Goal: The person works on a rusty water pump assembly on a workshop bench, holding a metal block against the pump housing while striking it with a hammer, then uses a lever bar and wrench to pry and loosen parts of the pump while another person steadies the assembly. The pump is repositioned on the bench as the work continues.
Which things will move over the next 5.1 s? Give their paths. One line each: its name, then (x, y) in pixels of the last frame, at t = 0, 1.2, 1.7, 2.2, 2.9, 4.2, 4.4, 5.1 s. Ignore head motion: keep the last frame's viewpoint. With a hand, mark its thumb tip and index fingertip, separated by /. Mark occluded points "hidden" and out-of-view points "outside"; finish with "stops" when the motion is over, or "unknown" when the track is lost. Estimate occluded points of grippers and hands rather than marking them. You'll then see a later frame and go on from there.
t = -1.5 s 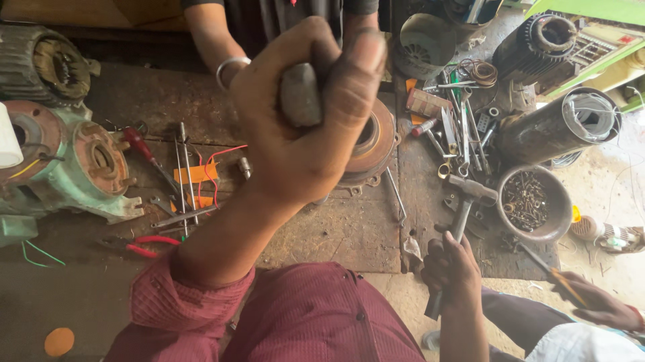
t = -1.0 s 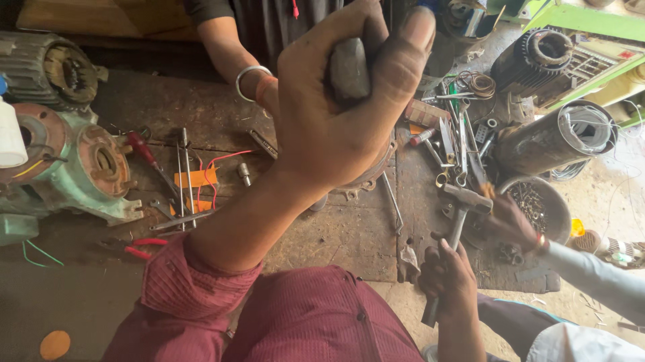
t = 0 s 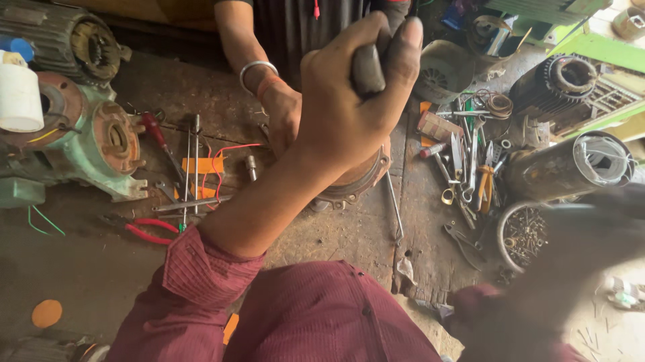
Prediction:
short dark metal bar: (368, 70) (399, 63) (432, 47) (393, 74) (230, 246) (192, 184) stops
steel hammer: (600, 226) (491, 215) (474, 208) (611, 217) (482, 222) (396, 241) stops
left hand: (419, 32)/(388, 74) (467, 13)/(420, 60) (490, 9)/(451, 39) (449, 29)/(410, 60) (284, 225)/(256, 227) (264, 222)/(271, 190) (268, 205)/(272, 184) (224, 187)/(232, 178)
right hand: (585, 190)/(574, 167) (470, 238)/(470, 219) (459, 233)/(455, 217) (626, 195)/(616, 177) (466, 244)/(473, 235) (302, 272)/(315, 259) (300, 298)/(314, 288) (292, 313)/(306, 306)

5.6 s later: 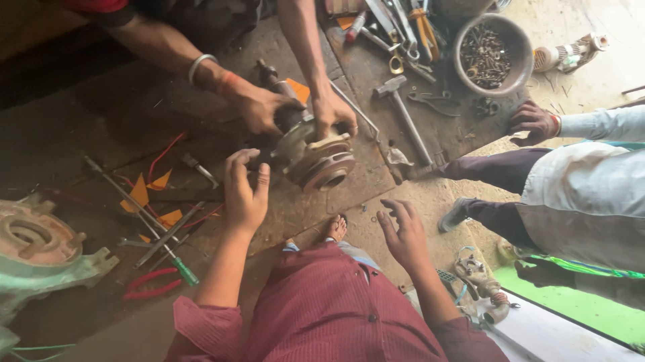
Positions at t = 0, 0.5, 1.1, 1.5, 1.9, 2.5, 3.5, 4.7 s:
long offset ring wrench: (354, 107) (354, 107) (354, 107) (354, 107) (354, 107) (354, 107) (373, 178) (302, 223)
rusty pump assembly with rotor shaft: (312, 149) (333, 141) (301, 137) (300, 131) (290, 145) (306, 148) (309, 149) (301, 155)
left hand: (265, 167)/(254, 152) (256, 167)/(251, 153) (291, 134)/(288, 109) (313, 99)/(312, 100) (295, 117)/(285, 123) (299, 120)/(291, 123) (315, 126)/(308, 125) (297, 134)/(290, 128)
right hand: (379, 215)/(384, 202) (327, 193)/(352, 147) (296, 176)/(332, 136) (300, 173)/(329, 134) (295, 186)/(326, 145) (356, 113)/(363, 102) (379, 213)/(386, 190) (291, 240)/(328, 219)

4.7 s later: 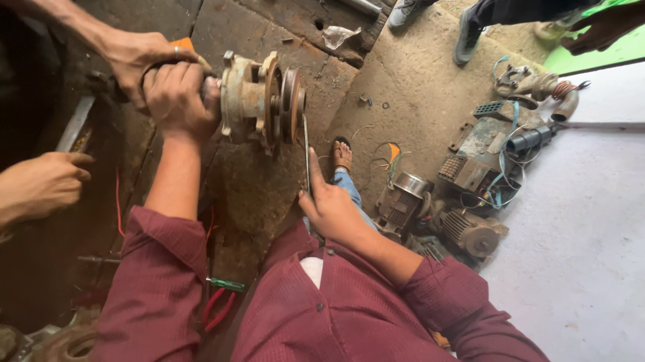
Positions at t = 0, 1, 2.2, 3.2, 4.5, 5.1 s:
long offset ring wrench: (306, 161) (329, 136) (339, 147) (338, 163) (323, 147) (324, 161)
rusty pump assembly with rotor shaft: (245, 99) (232, 106) (236, 106) (232, 110) (227, 105) (228, 105)
left hand: (213, 80)/(205, 79) (211, 81)/(199, 80) (220, 112)/(197, 79) (198, 120)/(190, 84) (196, 108)/(186, 77) (189, 124)/(185, 78)
right hand: (298, 192)/(317, 146) (308, 166)/(301, 154) (306, 184)/(313, 149) (309, 191)/(320, 155) (288, 175)/(301, 163) (281, 185)/(296, 208)

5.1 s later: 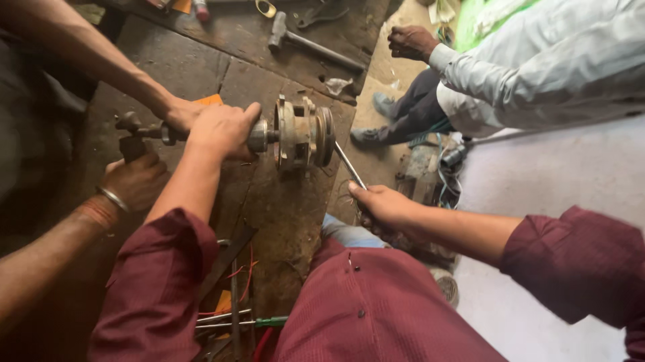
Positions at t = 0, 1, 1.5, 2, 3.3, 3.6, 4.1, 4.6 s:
long offset ring wrench: (355, 176) (349, 183) (335, 172) (339, 173) (344, 174) (346, 177) (342, 171) (368, 172)
rusty pump assembly with rotor shaft: (288, 135) (287, 127) (290, 128) (300, 132) (300, 130) (294, 132) (292, 130) (308, 132)
left hand: (252, 156)/(250, 117) (249, 148)/(247, 118) (251, 146)/(251, 117) (267, 145)/(269, 105) (270, 138)/(274, 105) (265, 144)/(271, 105) (271, 137)/(272, 100) (283, 138)/(285, 96)
right hand: (352, 188)/(361, 208) (345, 214)/(352, 214) (328, 186)/(339, 169) (331, 193)/(338, 177) (338, 203)/(345, 172) (344, 211)/(350, 178) (334, 189)/(347, 156) (369, 200)/(368, 176)

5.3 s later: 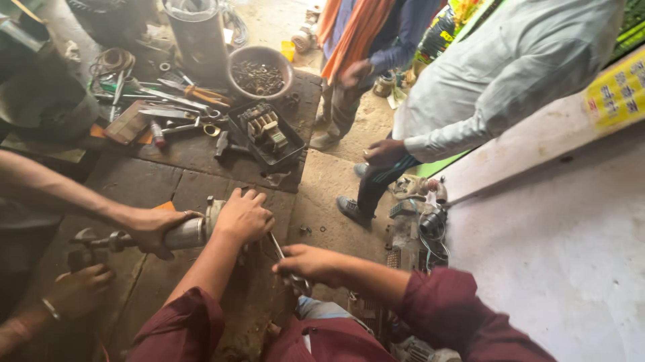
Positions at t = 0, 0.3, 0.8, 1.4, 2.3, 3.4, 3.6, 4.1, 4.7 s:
long offset ring wrench: (282, 257) (278, 250) (266, 263) (270, 266) (277, 260) (278, 263) (280, 262) (266, 272) (268, 269)
right hand: (274, 267)/(272, 270) (260, 245)/(263, 252) (264, 288)/(273, 282) (269, 289)/(265, 263) (276, 289)/(274, 262) (277, 291)/(281, 258) (283, 292)/(285, 261) (264, 295)/(263, 275) (262, 296)/(272, 260)

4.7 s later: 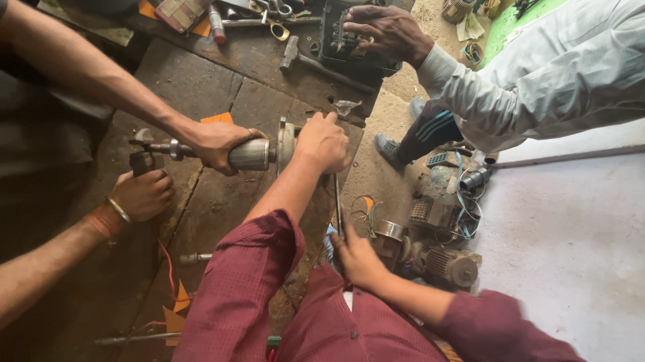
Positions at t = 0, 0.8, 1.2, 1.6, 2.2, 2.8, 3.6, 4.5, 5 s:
long offset ring wrench: (338, 206) (353, 203) (342, 207) (344, 194) (364, 204) (363, 196) (359, 189) (339, 204) (349, 216)
left hand: (346, 157)/(330, 153) (347, 159)/(330, 153) (347, 158)/(330, 152) (348, 154)/(332, 152) (365, 154)/(334, 151) (357, 158)/(331, 152) (357, 154)/(332, 149) (356, 151)/(333, 152) (363, 158)/(334, 152)
right hand: (329, 233)/(342, 198) (353, 232)/(348, 203) (336, 235)/(339, 207) (342, 205)/(344, 180) (375, 240)/(369, 201) (375, 219)/(361, 189) (365, 197)/(357, 195) (325, 228)/(338, 188) (343, 229)/(354, 199)

